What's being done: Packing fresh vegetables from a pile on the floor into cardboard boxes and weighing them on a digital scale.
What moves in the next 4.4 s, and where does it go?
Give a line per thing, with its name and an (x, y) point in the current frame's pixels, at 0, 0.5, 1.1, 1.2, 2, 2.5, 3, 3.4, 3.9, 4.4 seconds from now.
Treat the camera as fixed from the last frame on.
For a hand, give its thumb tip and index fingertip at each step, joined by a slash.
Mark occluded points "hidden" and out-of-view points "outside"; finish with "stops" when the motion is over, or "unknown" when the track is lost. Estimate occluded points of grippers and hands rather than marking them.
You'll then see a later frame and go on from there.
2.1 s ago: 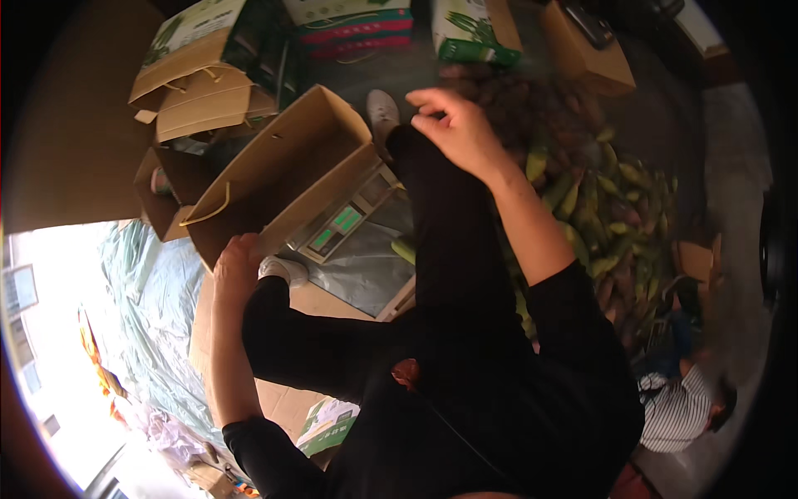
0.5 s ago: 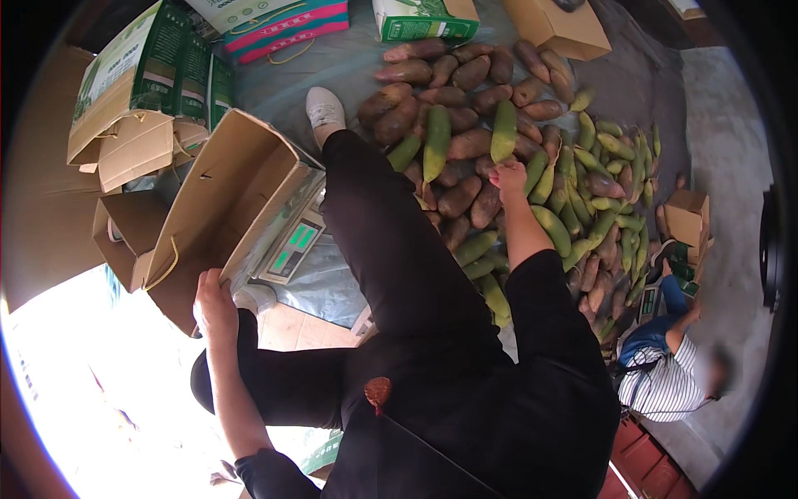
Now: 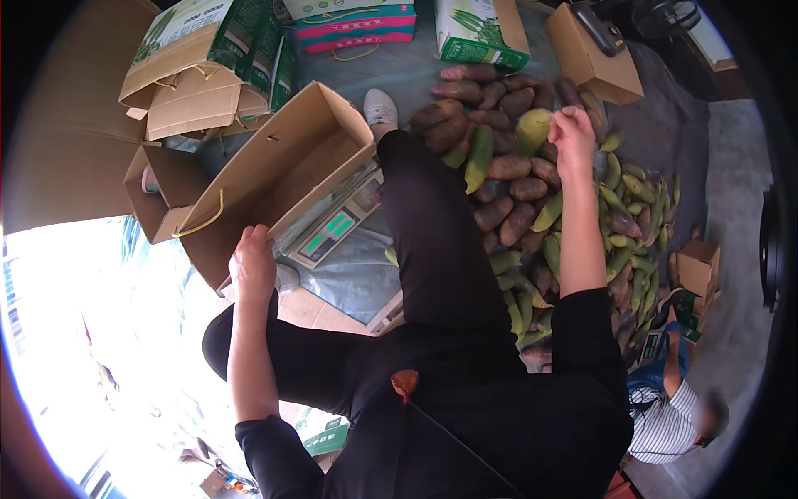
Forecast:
green radish with thin root: (534, 128) (315, 112) (361, 178) (361, 178) hidden hidden hidden hidden hidden hidden
curved green radish: (574, 258) (574, 258) (574, 258) (574, 258) (574, 258) (572, 261) (553, 203) (457, 71) (321, 167) (321, 167)
right hand: (561, 115)/(567, 113) (342, 36)/(343, 23) (341, 117)/(339, 105) (411, 111)/(410, 101) (545, 251)/(550, 237) (544, 260)/(551, 246) (561, 199)/(576, 188) (513, 88)/(539, 55) (369, 104)/(382, 83) (537, 217)/(537, 219)

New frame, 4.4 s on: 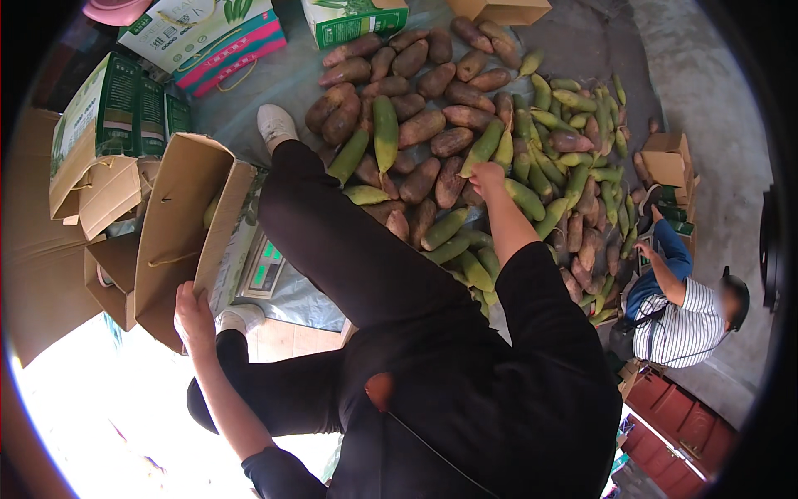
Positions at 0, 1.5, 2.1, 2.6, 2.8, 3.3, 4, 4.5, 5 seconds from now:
open cardboard gift box with yellow handles: (196, 240) (196, 228) (196, 235) (202, 228) (207, 222) (204, 233) (202, 224) (200, 227) (191, 244)
long green radish: (481, 147) (297, 103) (155, 244) (211, 224) stops
thick green radish: (524, 198) (524, 198) (524, 198) (524, 198) (524, 198) (524, 198) (513, 210) (432, 157) (168, 155)
right hand: (485, 165)/(486, 168) (346, 155)/(328, 168) (202, 245)/(199, 221) (329, 139)/(328, 123) (463, 152)/(464, 145) (523, 202)/(523, 180) (511, 216)/(516, 196) (480, 153)/(486, 133) (161, 201)/(141, 149)

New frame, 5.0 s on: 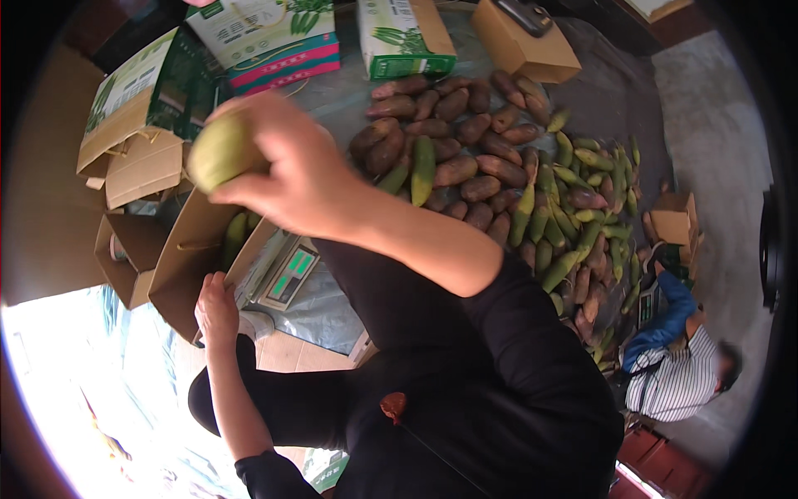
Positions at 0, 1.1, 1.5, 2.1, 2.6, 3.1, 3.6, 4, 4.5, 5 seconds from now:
open cardboard gift box with yellow handles: (214, 249) (234, 233) (227, 241) (233, 232) (228, 232) (232, 238) (229, 232) (229, 234) (230, 235) (228, 229)
green radish with long root: (521, 215) (521, 215) (515, 211) (520, 207) (400, 113) (220, 239) stops
short dark green radish: (465, 266) (465, 266) (465, 266) (465, 266) (465, 266) (465, 266) (465, 266) (463, 266) (468, 267) (470, 216)
right hand: (228, 190)/(223, 133) (525, 187)/(540, 182) (519, 184)/(524, 183) (528, 193)/(525, 195) (487, 98)/(458, 97) (266, 159)/(259, 146) (485, 220)/(485, 211) (453, 281)/(446, 275) (453, 278)/(452, 276) (487, 224)/(493, 198)

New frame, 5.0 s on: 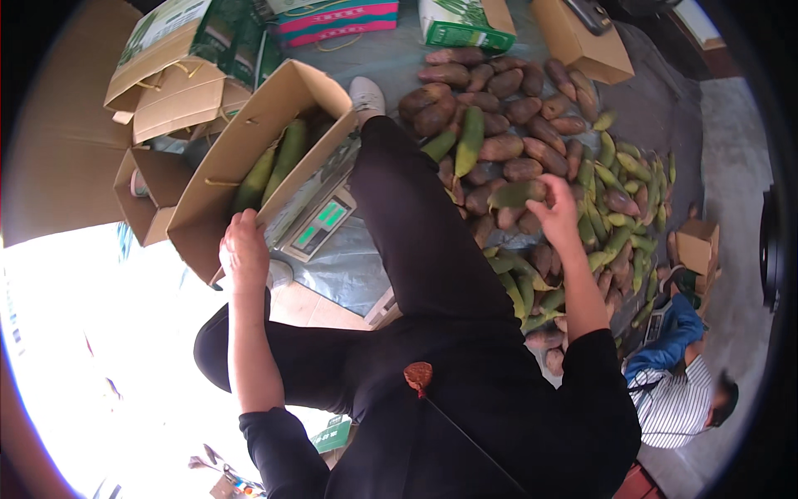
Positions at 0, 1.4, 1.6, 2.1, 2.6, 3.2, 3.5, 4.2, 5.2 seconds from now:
open cardboard gift box with yellow handles: (264, 168) (264, 173) (261, 174) (260, 172) (262, 174) (252, 186) (262, 177) (263, 174) (266, 170)
tapered green radish: (492, 265) (492, 265) (492, 265) (478, 263) (493, 146) (214, 129) (241, 185) (252, 179) (252, 179)
left hand: (260, 229)/(254, 222) (252, 227)/(243, 218) (254, 231)/(242, 217) (243, 244)/(233, 229) (243, 245)/(240, 234) (245, 246)/(242, 239) (246, 239)/(244, 233) (242, 240)/(233, 222) (249, 236)/(237, 221)
right hand: (531, 205)/(541, 180) (508, 260)/(510, 248) (490, 276)/(486, 257) (481, 268)/(477, 256) (499, 183)/(506, 157) (264, 140)/(241, 105) (268, 168)/(244, 142) (512, 263)/(520, 256) (519, 289)/(521, 282)

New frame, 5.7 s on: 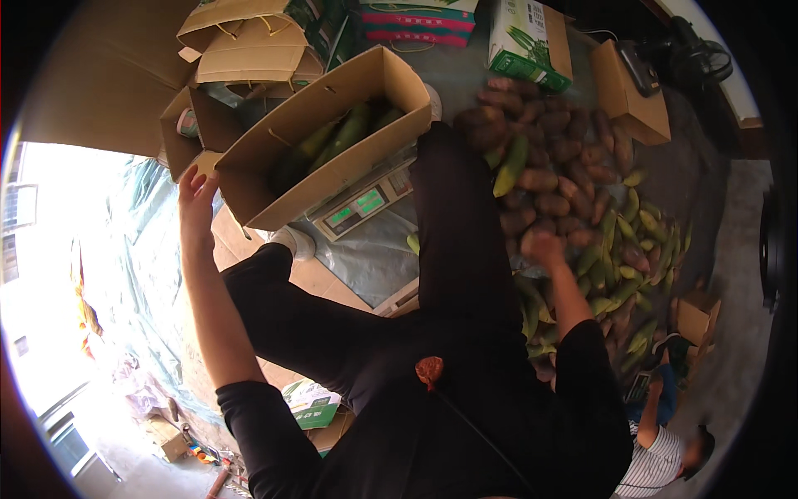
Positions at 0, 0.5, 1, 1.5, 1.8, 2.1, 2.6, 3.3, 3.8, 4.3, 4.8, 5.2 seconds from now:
open cardboard gift box with yellow handles: (324, 140) (318, 143) (299, 137) (159, 271) (194, 342) (283, 393) (302, 397) stops
green and white cardboard gift box with lid flap: (249, 17) (249, 17) (249, 17) (249, 17) (249, 17) (249, 17) (249, 17) (249, 17) (249, 17) (249, 17) outside (252, 42)
left hand: (213, 171)/(197, 166) (248, 194)/(240, 202) (225, 206)/(226, 208) (160, 305)/(166, 307) (194, 374)/(192, 376) (248, 413)/(244, 416) (234, 351)/(226, 347) (298, 341)/(288, 348) (238, 213)/(240, 206) (255, 21)/(263, 30) (263, 10)/(262, 11) (221, 92)/(226, 80)
right hand: (530, 248)/(533, 240) (418, 89)/(438, 86) (399, 69)/(412, 68) (210, 138)/(232, 122) (232, 260)/(241, 253) (316, 359)/(320, 351) (216, 253)/(222, 251) (369, 146)/(371, 147) (353, 166)/(354, 163) (358, 168)/(355, 160) (361, 162)/(358, 155) (367, 143)/(363, 134)

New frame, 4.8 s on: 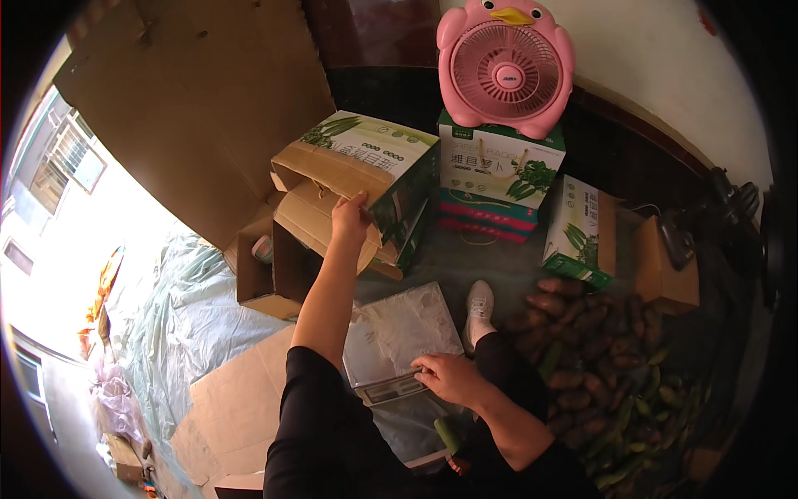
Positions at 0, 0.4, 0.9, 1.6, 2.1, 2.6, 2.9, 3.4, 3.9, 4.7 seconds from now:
green and white cardboard gift box with lid flap: (358, 162) (350, 243) (335, 297) (392, 330) (396, 336) (390, 327) (391, 324) (381, 326) (371, 322) (368, 319)
left hand: (360, 189)/(359, 188) (315, 286)/(320, 272) (343, 395)/(343, 382) (356, 409)/(360, 402) (365, 396)/(371, 371) (361, 379)/(363, 366) (359, 379)/(365, 367) (356, 378)/(359, 364) (347, 368)/(346, 353) (339, 366)/(338, 348)
right hand: (417, 377)/(416, 367) (426, 363)/(424, 352) (416, 353)/(419, 328) (421, 376)/(433, 366) (412, 389)/(420, 377) (546, 361)/(543, 347) (544, 439)/(549, 438) (518, 495)/(528, 495) outside/(578, 496) outside

